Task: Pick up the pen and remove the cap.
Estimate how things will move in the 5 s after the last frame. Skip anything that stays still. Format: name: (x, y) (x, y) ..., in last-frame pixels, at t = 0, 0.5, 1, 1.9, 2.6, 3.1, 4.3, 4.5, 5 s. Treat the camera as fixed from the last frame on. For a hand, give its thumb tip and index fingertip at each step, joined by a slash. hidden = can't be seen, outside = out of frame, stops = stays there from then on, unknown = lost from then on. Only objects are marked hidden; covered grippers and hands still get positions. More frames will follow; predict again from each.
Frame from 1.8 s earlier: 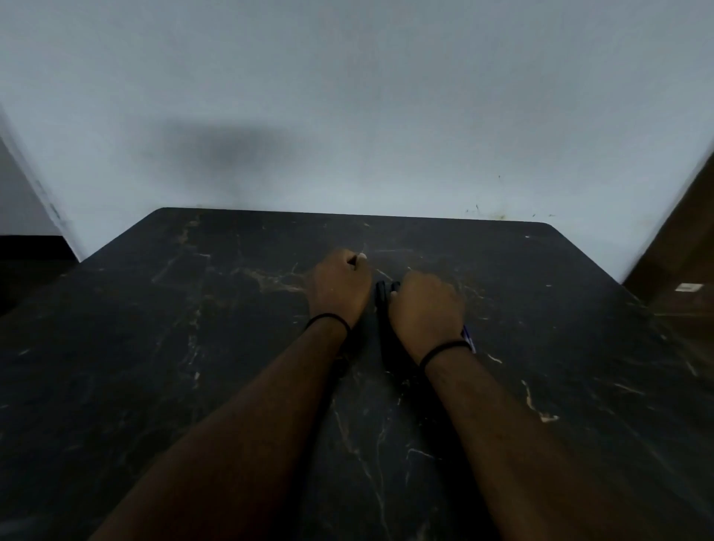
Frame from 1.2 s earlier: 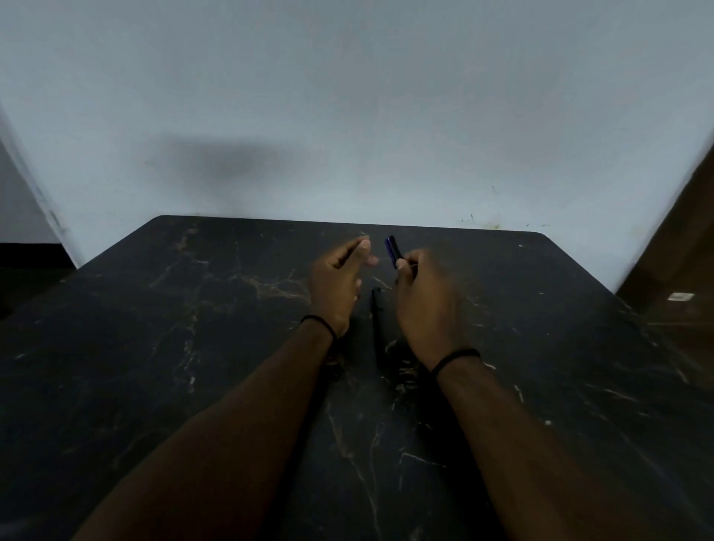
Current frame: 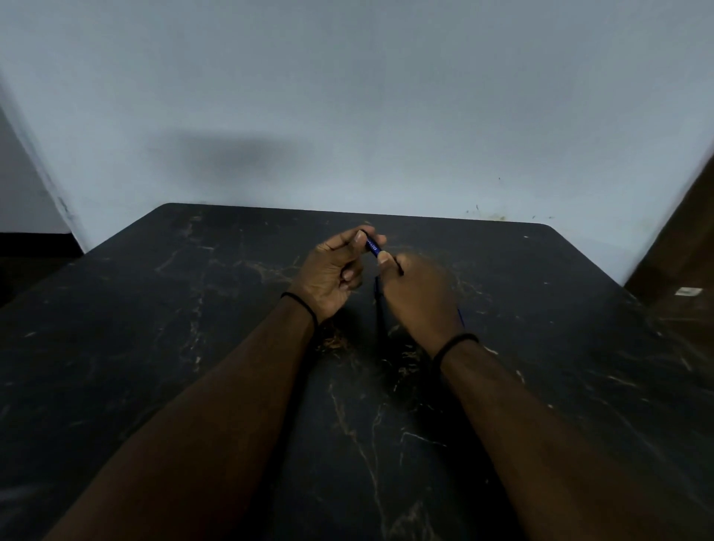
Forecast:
black pen with blue tip: (396, 267) (405, 272) (407, 267) (391, 266) (385, 257) (392, 261) (389, 267) stops
black pen cap: (371, 244) (334, 247) hidden hidden hidden hidden hidden hidden hidden
blue and black pen tip section: hidden (381, 256) (384, 249) (372, 228) (367, 226) (367, 230) (363, 235) stops
left hand: (363, 239)/(373, 234) (326, 227)/(329, 236) (334, 263)/(318, 267) (374, 233)/(394, 227) (372, 229)/(382, 232) (370, 233)/(381, 230) (366, 240)/(374, 236) stops
right hand: (385, 252)/(393, 287) (388, 258)/(403, 292) (396, 253)/(408, 286) (389, 252)/(371, 267) (385, 251)/(376, 271) (384, 263)/(391, 263) (393, 253)/(379, 271) stops

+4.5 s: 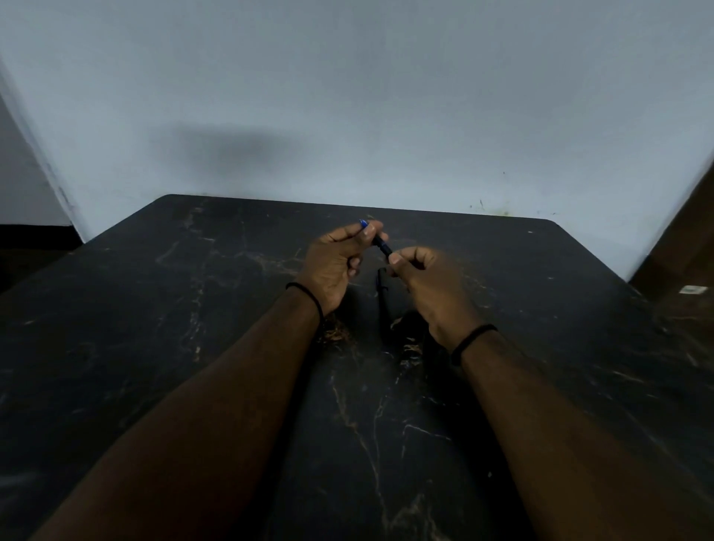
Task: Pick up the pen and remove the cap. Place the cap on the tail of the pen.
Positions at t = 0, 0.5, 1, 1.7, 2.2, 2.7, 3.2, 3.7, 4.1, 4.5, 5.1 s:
black pen with blue tip: (392, 259) (392, 261) (392, 260) (396, 259) (416, 255) (421, 254) (442, 238) (418, 244) (388, 234) stops
blue and black pen tip section: (368, 228) (370, 229) (371, 229) (369, 228) (339, 234) hidden hidden hidden hidden hidden hidden
blue ink refill: hidden hidden hidden hidden (386, 233) (392, 232) (435, 204) (432, 201) (472, 202) (453, 216) (483, 276)
left hand: (370, 232)/(379, 228) (372, 234)/(381, 230) (374, 234)/(382, 230) (371, 232)/(379, 230) (334, 213)/(344, 227) (359, 261)/(336, 268) (401, 261)/(410, 248) (413, 266)/(419, 267) (394, 246)/(389, 254) stops
right hand: (393, 253)/(387, 264) (396, 251)/(385, 267) (396, 248)/(383, 268) (391, 254)/(387, 260) (396, 241)/(396, 254) (401, 241)/(400, 250) (435, 219)/(434, 218) (430, 213)/(431, 212) (472, 199)/(475, 199) (449, 222)/(442, 226) (479, 278)/(491, 292)

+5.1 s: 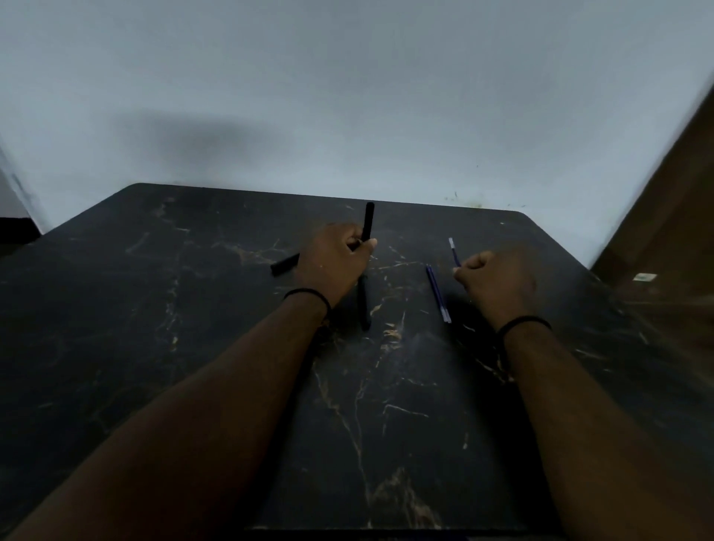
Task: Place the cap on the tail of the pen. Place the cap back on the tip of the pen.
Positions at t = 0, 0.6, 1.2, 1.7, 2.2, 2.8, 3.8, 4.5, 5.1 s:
black pen with blue tip: (367, 225) (367, 228) (369, 229) (370, 230) (368, 227) (372, 238) (405, 233) (406, 251) (399, 259)
blue and black pen tip section: hidden hidden hidden hidden hidden hidden hidden (321, 268) (330, 252)
blue ink refill: (459, 264) (457, 284) hidden hidden hidden (422, 275) hidden hidden hidden
blue ink refill: (438, 294) (438, 294) (438, 292) (425, 283) (414, 229) (433, 211) (429, 201) (413, 212) (397, 217)
left hand: (373, 238)/(366, 246) (373, 241)/(365, 249) (375, 241)/(367, 247) (377, 242)/(371, 250) (371, 237)/(363, 247) (374, 241)/(373, 237) (404, 242)/(407, 232) (295, 225)/(293, 234) (328, 257)/(313, 258)
right hand: (455, 267)/(466, 279) (460, 294)/(475, 299) (436, 277)/(450, 288) (430, 284)/(442, 297) (414, 237)/(419, 211) (428, 212)/(444, 207) (411, 222)/(427, 196) (396, 232)/(402, 221) (392, 238)/(396, 227)

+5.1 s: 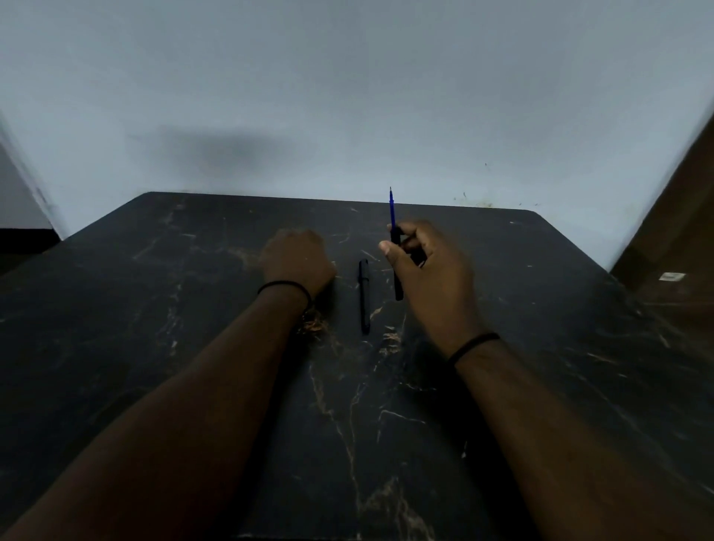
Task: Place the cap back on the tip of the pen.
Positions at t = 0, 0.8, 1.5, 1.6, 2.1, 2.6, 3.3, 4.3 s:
blue and black pen tip section: (329, 255) (339, 230) (353, 235) (352, 235) (356, 237) stops
blue ink refill: (393, 218) (365, 253) (372, 252) (373, 251) (376, 250) (371, 247) hidden hidden
left hand: (328, 260)/(314, 261) (332, 218)/(337, 223) (346, 224)/(352, 228) (347, 224)/(352, 228) (350, 225)/(355, 232) (357, 229)/(359, 236) (364, 232)/(369, 236) (363, 234)/(368, 234)
right hand: (387, 239)/(393, 227) (378, 259)/(374, 245) (383, 257)/(376, 256) (387, 257)/(379, 259) (393, 263)/(395, 262) (384, 259)/(383, 257) (392, 257)/(393, 262) (385, 260)/(399, 260)

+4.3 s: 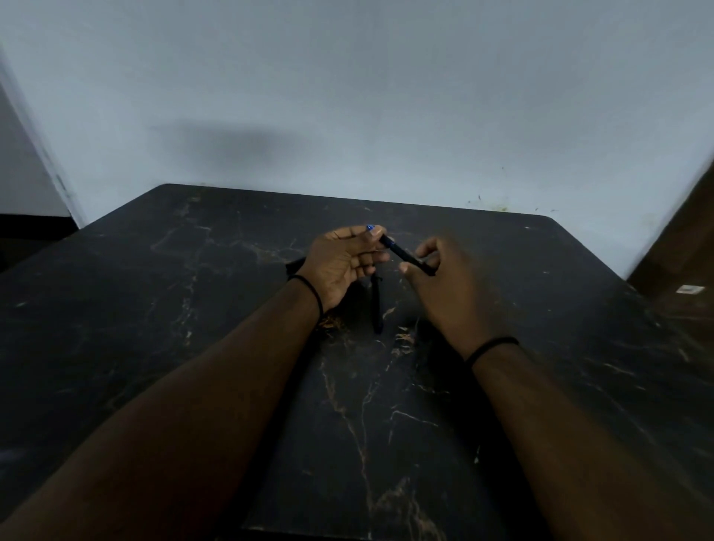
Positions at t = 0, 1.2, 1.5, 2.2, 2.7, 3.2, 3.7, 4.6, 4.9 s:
black pen with blue tip: (409, 258) (407, 259) (407, 259) (402, 261) (403, 256) (405, 251) (404, 254) (391, 262) (390, 263)
black pen cap: (295, 267) (295, 267) (295, 267) (295, 267) (295, 267) (313, 251) (328, 238) (348, 235) (362, 240)
blue and black pen tip section: (376, 233) (375, 232) (375, 232) (374, 231) (375, 226) (381, 221) (378, 226) (365, 244) hidden
left hand: (379, 233)/(384, 233) (380, 235)/(385, 234) (378, 235)/(383, 234) (380, 231)/(385, 237) (380, 227)/(384, 234) (338, 230)/(314, 254) (313, 243)/(305, 242) (343, 226)/(350, 232) (355, 227)/(359, 231)
right hand: (401, 260)/(415, 261) (407, 256)/(412, 272) (404, 265)/(415, 266) (401, 257)/(392, 270) (399, 262)/(394, 272) (405, 253)/(400, 263) (403, 256)/(400, 270) (392, 264)/(386, 262) (395, 265)/(395, 270)

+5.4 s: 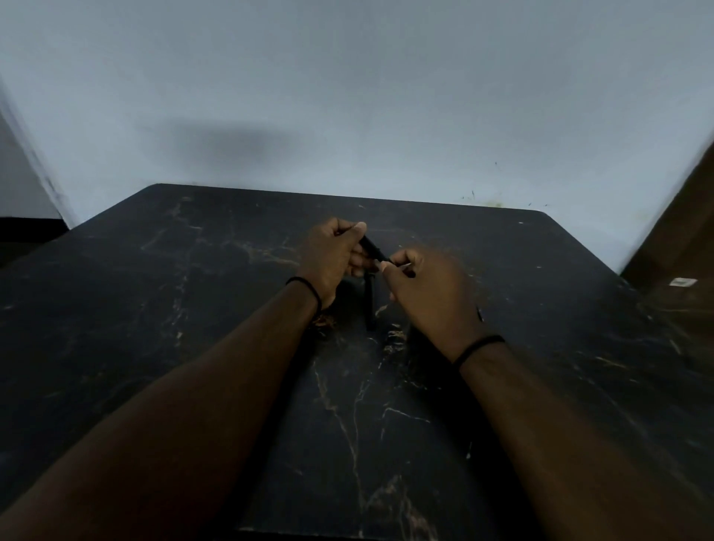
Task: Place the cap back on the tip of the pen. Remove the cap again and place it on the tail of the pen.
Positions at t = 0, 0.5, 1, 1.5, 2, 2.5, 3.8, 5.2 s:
black pen with blue tip: (385, 261) (389, 252) (415, 230) (397, 278) (387, 282) (383, 282) (382, 297) (382, 297)
black pen cap: (367, 245) (369, 232) (400, 197) (392, 255) (388, 269) (383, 269) stops
black pen with blue tip: (369, 297) (369, 297) (369, 297) (352, 288) (347, 287) (347, 287) (398, 262) (407, 254)
black pen cap with blue clip: (368, 277) (368, 277) (361, 263) (355, 251) (346, 246) (344, 244) (382, 222) (319, 232)
left hand: (362, 226)/(362, 235) (360, 215)/(363, 227) (376, 237)/(354, 242) (358, 253)/(348, 268) (354, 247)/(342, 264) (355, 247)/(340, 262) (383, 218)/(400, 215) (323, 212)/(311, 222)
right hand: (384, 261)/(386, 273) (392, 257)/(401, 269) (417, 230)/(415, 248) (395, 267)/(409, 292) (379, 278)/(399, 280) (376, 277)/(398, 277) (396, 238)/(381, 254) (393, 238)/(397, 269)

